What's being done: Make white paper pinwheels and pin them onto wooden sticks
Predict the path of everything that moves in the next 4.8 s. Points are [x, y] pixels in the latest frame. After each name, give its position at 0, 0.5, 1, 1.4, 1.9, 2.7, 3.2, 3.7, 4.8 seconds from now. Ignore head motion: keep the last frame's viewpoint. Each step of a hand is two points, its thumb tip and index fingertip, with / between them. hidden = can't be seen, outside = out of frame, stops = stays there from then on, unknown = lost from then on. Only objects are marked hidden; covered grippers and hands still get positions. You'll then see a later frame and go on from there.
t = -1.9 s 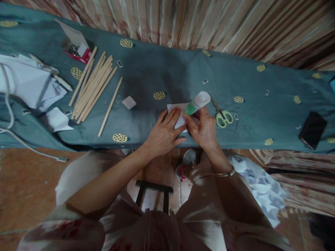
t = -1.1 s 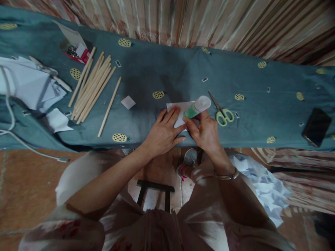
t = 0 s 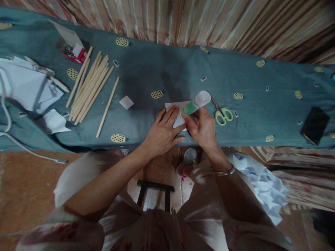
green and white glue stick: [195, 104] [194, 106] [237, 96] [228, 98] [197, 100] [189, 103] [187, 105] [182, 108] [143, 95]
white glue stick cap: [126, 102] [126, 102] [126, 102] [128, 102] [162, 112] [163, 111] [164, 111] [163, 112] [129, 103]
left hand: [184, 139]/[186, 125] [183, 139]/[188, 123] [184, 135]/[189, 118] [139, 106]/[135, 91] [170, 118]/[167, 107] [171, 117]/[168, 104] [169, 118]/[169, 105] [168, 117]/[170, 106] [179, 137]/[182, 125]
right hand: [182, 114]/[188, 109] [182, 117]/[186, 113] [230, 96]/[221, 98] [229, 94]/[217, 99] [200, 97]/[193, 102] [187, 104]/[187, 105] [185, 106]/[183, 107] [175, 108]/[173, 109] [198, 124]/[190, 117]

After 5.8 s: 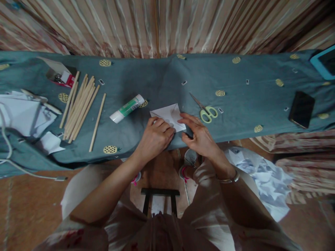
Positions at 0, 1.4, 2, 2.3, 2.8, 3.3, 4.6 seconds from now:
white paper square with diagonal cuts: [169, 119] [169, 128] stops
left hand: [174, 132]/[175, 133] [168, 146]/[173, 140] [168, 145]/[172, 141] [169, 145]/[172, 140] stops
right hand: [185, 134]/[176, 123] [175, 135]/[174, 136] [174, 135]/[174, 135] [174, 135]/[174, 134] [173, 135]/[172, 133] [173, 135]/[172, 134] [175, 136]/[175, 138]

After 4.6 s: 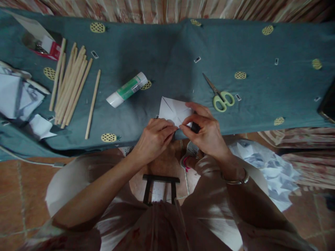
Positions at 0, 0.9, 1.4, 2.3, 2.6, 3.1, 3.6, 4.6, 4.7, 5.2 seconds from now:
left hand: [174, 132]/[178, 130] [175, 132]/[180, 128] [175, 131]/[179, 128] [174, 132]/[178, 129] [175, 132]/[178, 129] [167, 125]/[169, 121] [172, 129]/[173, 128] [173, 136]/[177, 131] stops
right hand: [182, 125]/[182, 127] [181, 125]/[181, 126] [181, 125]/[178, 126] [181, 129]/[170, 122] [187, 123]/[178, 113] [189, 120]/[182, 114] [182, 131]/[180, 118] [179, 123]/[178, 125] stops

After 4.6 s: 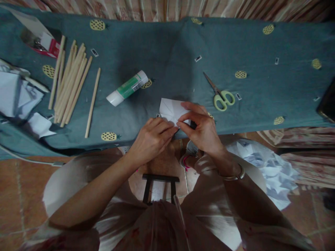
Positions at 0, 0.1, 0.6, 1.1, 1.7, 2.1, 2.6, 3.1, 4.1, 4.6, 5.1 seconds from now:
left hand: [173, 135]/[177, 130] [173, 134]/[177, 130] [173, 134]/[179, 130] [174, 132]/[179, 130] [174, 132]/[179, 130] [174, 132]/[178, 130] [173, 132]/[178, 128] [163, 123]/[167, 121] [170, 129]/[170, 128] [166, 130]/[169, 129] [165, 135]/[168, 132]
right hand: [179, 122]/[178, 124] [179, 123]/[179, 124] [179, 122]/[179, 124] [180, 123]/[179, 124] [180, 123]/[176, 122] [180, 124]/[171, 122] [181, 126]/[170, 124] [194, 113]/[183, 104] [190, 120]/[179, 118] [191, 122]/[179, 121] [182, 132]/[177, 128]

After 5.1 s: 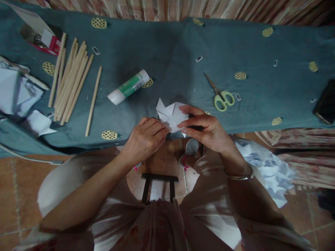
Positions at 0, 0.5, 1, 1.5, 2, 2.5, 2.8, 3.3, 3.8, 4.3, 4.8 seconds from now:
left hand: [166, 134]/[169, 132] [167, 135]/[171, 131] [170, 137]/[174, 132] [170, 136]/[174, 132] [170, 136]/[174, 132] [171, 136]/[173, 132] [172, 134]/[173, 130] [167, 130]/[171, 127] [171, 131]/[170, 125] [170, 132]/[172, 129] [168, 134]/[170, 132]
right hand: [182, 131]/[178, 127] [177, 124]/[174, 125] [177, 124]/[175, 126] [176, 125]/[174, 123] [176, 125]/[169, 121] [179, 128]/[168, 123] [180, 127]/[169, 123] [189, 120]/[179, 111] [189, 121]/[179, 116] [193, 122]/[181, 117] [183, 131]/[179, 127]

